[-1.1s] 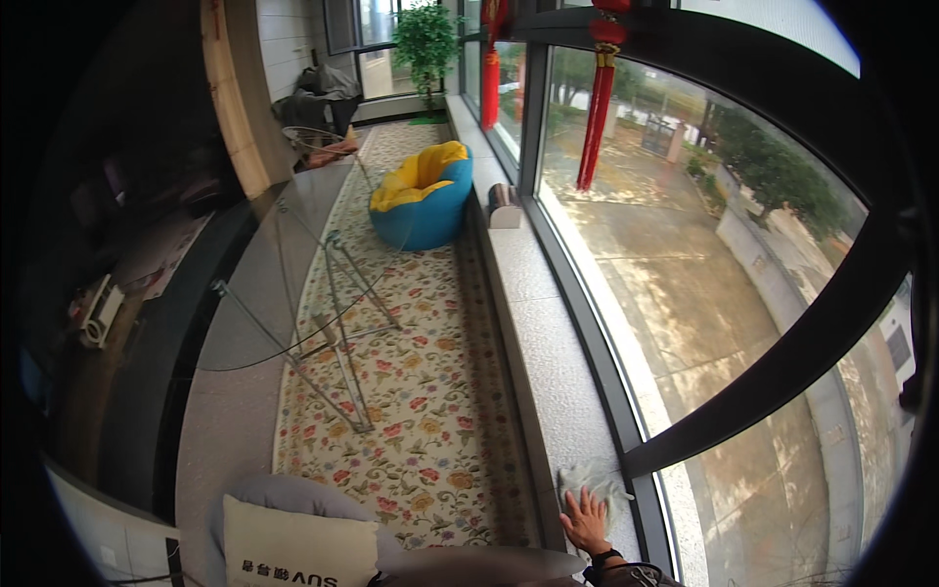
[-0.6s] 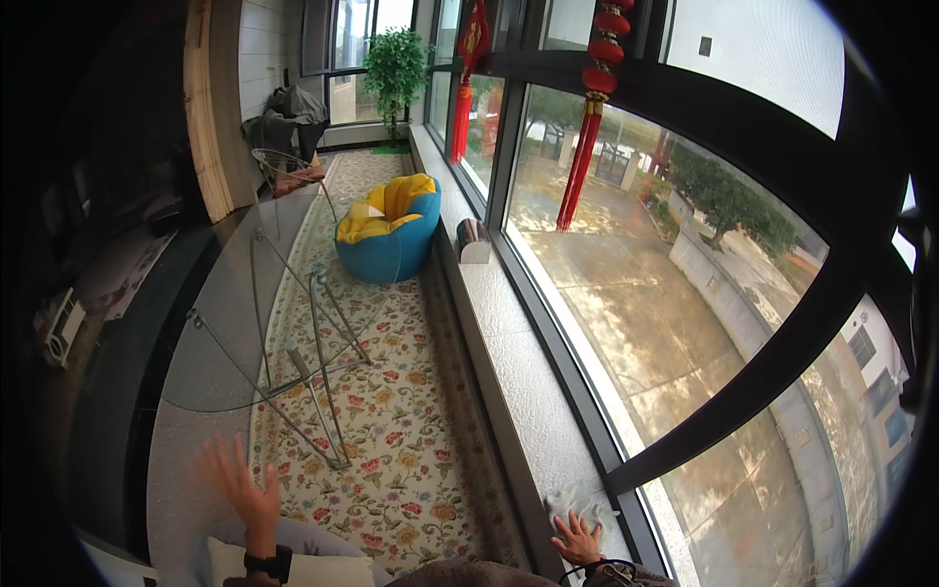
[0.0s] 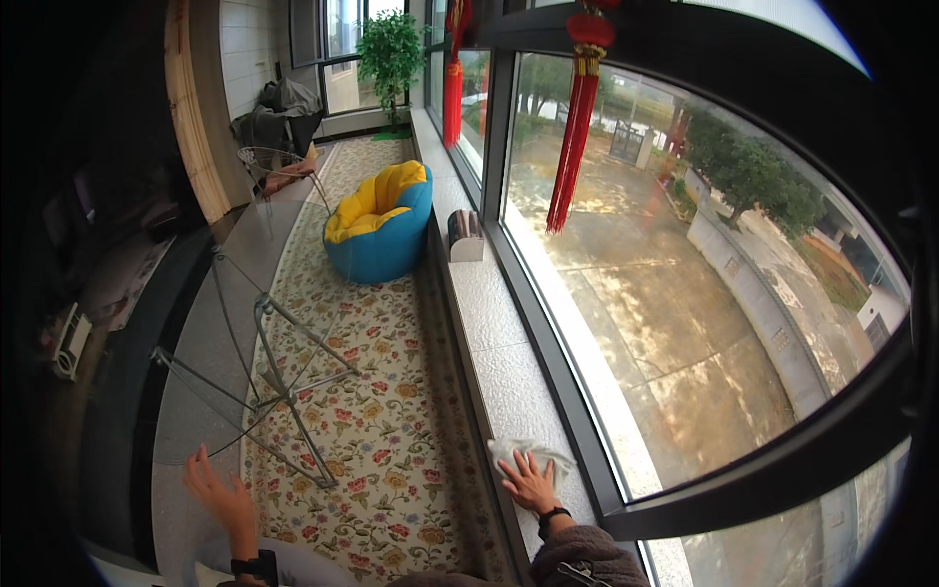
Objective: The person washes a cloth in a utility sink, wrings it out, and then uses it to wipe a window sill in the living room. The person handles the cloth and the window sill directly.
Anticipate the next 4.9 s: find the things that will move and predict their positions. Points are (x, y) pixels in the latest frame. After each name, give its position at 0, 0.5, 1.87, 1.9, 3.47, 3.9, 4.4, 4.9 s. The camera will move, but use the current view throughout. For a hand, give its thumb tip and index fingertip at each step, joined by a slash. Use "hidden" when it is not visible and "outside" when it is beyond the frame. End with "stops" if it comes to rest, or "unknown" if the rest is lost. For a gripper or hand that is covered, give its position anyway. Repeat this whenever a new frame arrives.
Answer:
light grey-green cleaning cloth: (528, 461) (527, 406) (597, 471) (597, 469) (598, 511) (588, 513) (556, 535) (609, 568)
left hand: (224, 479)/(200, 449) (210, 478)/(188, 452) (496, 418)/(487, 394) (500, 414)/(490, 391) (497, 399)/(487, 378) stops
right hand: (504, 483)/(502, 462) (499, 419)/(507, 402) (569, 494)/(593, 472) (568, 493)/(592, 470) (576, 524)/(605, 510) (565, 518)/(594, 513) (554, 542)/(576, 535) (605, 564)/(620, 557)

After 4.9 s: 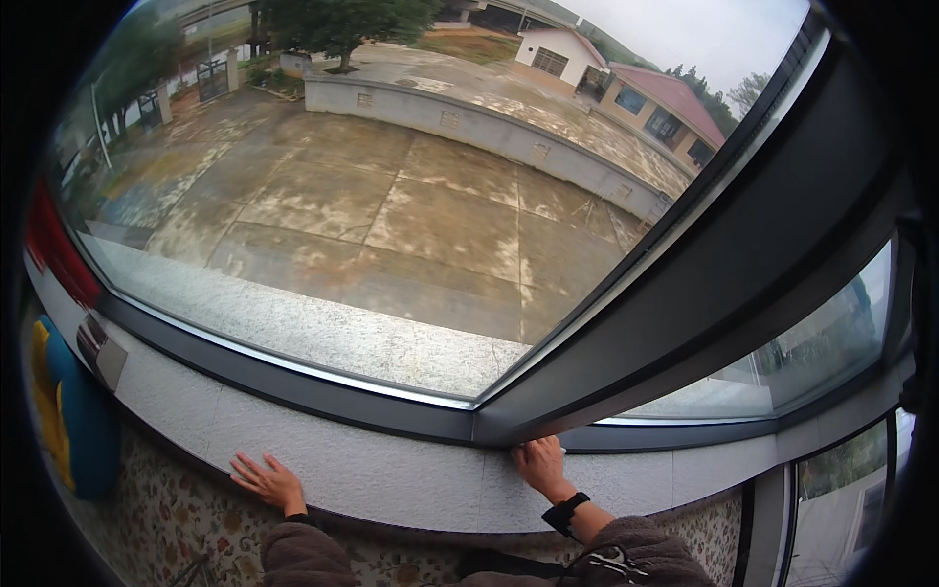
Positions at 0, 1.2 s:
light grey-green cleaning cloth: (531, 449) (374, 456)
left hand: (262, 456)/(237, 452) (285, 451)/(256, 451)
right hand: (524, 450)/(526, 434) (365, 476)/(349, 454)

